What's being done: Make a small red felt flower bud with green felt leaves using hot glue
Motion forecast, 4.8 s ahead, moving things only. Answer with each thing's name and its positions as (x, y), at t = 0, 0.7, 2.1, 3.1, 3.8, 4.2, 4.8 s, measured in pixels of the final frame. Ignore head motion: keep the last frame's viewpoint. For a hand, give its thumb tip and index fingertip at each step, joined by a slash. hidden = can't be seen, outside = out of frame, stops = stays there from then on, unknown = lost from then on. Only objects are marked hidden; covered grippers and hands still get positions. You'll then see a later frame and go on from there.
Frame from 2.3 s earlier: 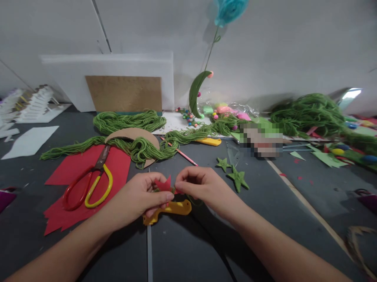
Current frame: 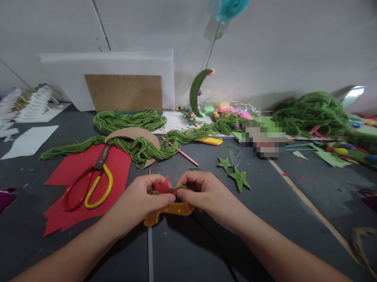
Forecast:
small red star cutout with green wrapping: (164, 186) (165, 190) (166, 180) (144, 161) (134, 152) (144, 159) (145, 159)
yellow hot glue gun: (162, 211) (162, 211) (162, 211) (162, 211) (168, 206) (189, 174) (189, 174)
strand of green yarn: (180, 187) (176, 194) (175, 186) (166, 176) (159, 172) (176, 194) (175, 194)
left hand: (177, 197)/(170, 195) (174, 199)/(165, 202) (174, 188)/(170, 186) (157, 164)/(159, 167) (147, 153)/(146, 154) (156, 161)/(155, 161) (158, 163)/(157, 162)
right hand: (177, 192)/(178, 196) (178, 189)/(179, 194) (178, 183)/(177, 188) (179, 183)/(173, 187) (174, 212)/(170, 203) (180, 180)/(175, 179) (180, 180)/(175, 181)

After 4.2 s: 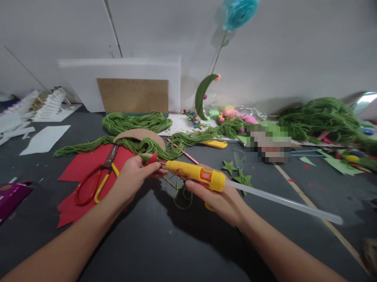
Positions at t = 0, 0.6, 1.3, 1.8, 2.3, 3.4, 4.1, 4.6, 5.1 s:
small red star cutout with green wrapping: (152, 159) (153, 160) (145, 153) (157, 163) (165, 171) (173, 185) (175, 188) (176, 189) (174, 178)
yellow hot glue gun: (196, 175) (196, 175) (184, 195) (166, 215) stops
strand of green yarn: (181, 194) (181, 194) (164, 177) (183, 185) (190, 189) (188, 198) (188, 188) (187, 190) (194, 176)
left hand: (163, 161)/(162, 162) (165, 163)/(164, 163) (156, 156)/(156, 156) (169, 167)/(172, 166) (175, 174)/(169, 179) (181, 192)/(177, 192) (183, 198)/(177, 199) (184, 198)/(176, 201) (173, 173)/(175, 191)
right hand: (186, 180)/(182, 179) (187, 181)/(181, 182) (182, 209)/(183, 198) (183, 192)/(180, 169) (182, 188)/(178, 181) (184, 185)/(184, 190) (187, 194)/(187, 199) (185, 192)/(187, 199) (194, 186)/(192, 190)

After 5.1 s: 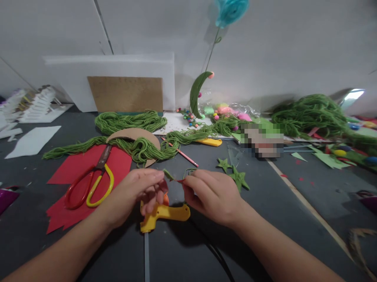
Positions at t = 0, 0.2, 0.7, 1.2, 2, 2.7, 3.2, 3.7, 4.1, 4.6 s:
small red star cutout with green wrapping: (167, 177) (167, 185) (162, 180) (162, 184) (164, 186) (168, 180) (171, 178) (166, 183) (159, 173) (139, 156)
strand of green yarn: (187, 175) (188, 176) (187, 175) (186, 175) (178, 195) (184, 194) (185, 189) (179, 195) (185, 179) (154, 179)
left hand: (166, 172)/(168, 190) (162, 168)/(172, 193) (175, 185)/(170, 190) (175, 189)/(166, 194) (180, 195)/(172, 194) (172, 196)/(172, 180) (168, 179)/(169, 171) (177, 189)/(169, 190) (169, 177)/(164, 180) (153, 157)/(151, 159)
right hand: (187, 184)/(185, 189) (184, 196)/(181, 197) (180, 192)/(178, 188) (179, 189)/(177, 193) (178, 187)/(180, 193) (183, 179)/(184, 185) (184, 176)/(185, 182) (178, 184)/(178, 187) (185, 181)/(178, 180) (181, 179)/(171, 169)

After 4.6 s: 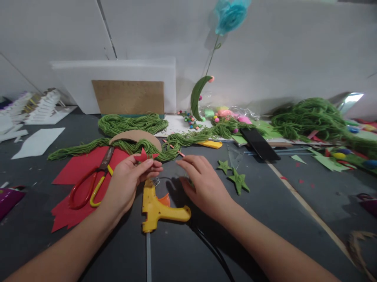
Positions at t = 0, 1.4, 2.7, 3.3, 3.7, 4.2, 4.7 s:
small red star cutout with green wrapping: (143, 157) (156, 162) (158, 164) (158, 164) (158, 164) (148, 154) (111, 128)
yellow hot glue gun: (158, 211) hidden (204, 182) (205, 182) (204, 181) (208, 171) (194, 177)
strand of green yarn: (157, 180) (175, 182) (175, 185) (175, 185) (175, 185) (175, 182) (144, 168)
left hand: (156, 159)/(154, 161) (168, 163)/(165, 168) (169, 166)/(166, 171) (168, 166)/(166, 171) (168, 166)/(167, 170) (160, 158)/(158, 162) (127, 131)/(125, 129)

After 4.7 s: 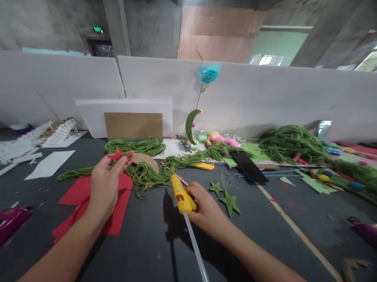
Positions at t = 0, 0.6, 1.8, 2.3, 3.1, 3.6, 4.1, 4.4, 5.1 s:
small red star cutout with green wrapping: (117, 155) (161, 184) (167, 195) (172, 201) (176, 206) (177, 209) (176, 211) (180, 232) (174, 208)
strand of green yarn: (140, 188) hidden (175, 201) (182, 206) (184, 214) (184, 215) (184, 216) (186, 228) (181, 214)
left hand: (129, 157)/(128, 156) (169, 186)/(170, 189) (173, 199)/(172, 202) (179, 206)/(177, 212) (184, 213)/(183, 216) (187, 218)/(182, 217) (185, 218)/(181, 221) (177, 227)/(190, 232) (182, 212)/(178, 206)
right hand: (185, 207)/(183, 202) (193, 205)/(185, 191) (179, 213)/(174, 213) (187, 202)/(185, 207) (186, 211)/(187, 218) (186, 214)/(189, 217) (187, 214)/(189, 219) (188, 226)/(189, 228) (184, 213)/(183, 218)

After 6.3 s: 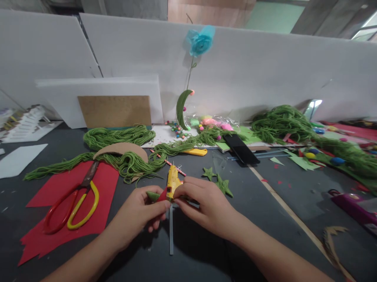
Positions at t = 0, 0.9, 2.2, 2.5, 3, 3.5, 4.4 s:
small red star cutout with green wrapping: (160, 197) (149, 183) (143, 172) (143, 173) (143, 173) (143, 173) (137, 168)
yellow hot glue gun: (174, 182) (174, 184) (184, 185) (186, 185) (186, 185) (187, 185) (180, 180)
strand of green yarn: (172, 201) (164, 211) (155, 213) stops
left hand: (172, 200)/(166, 207) (156, 192)/(154, 202) (155, 173)/(152, 179) (157, 175)/(152, 179) (158, 175)/(152, 179) (157, 174)/(151, 180) (149, 170)/(151, 179)
right hand: (177, 200)/(175, 203) (187, 193)/(177, 181) (175, 194)/(175, 196) (176, 191)/(173, 189) (177, 194)/(173, 193) (177, 194)/(173, 190) (191, 189)/(187, 186)

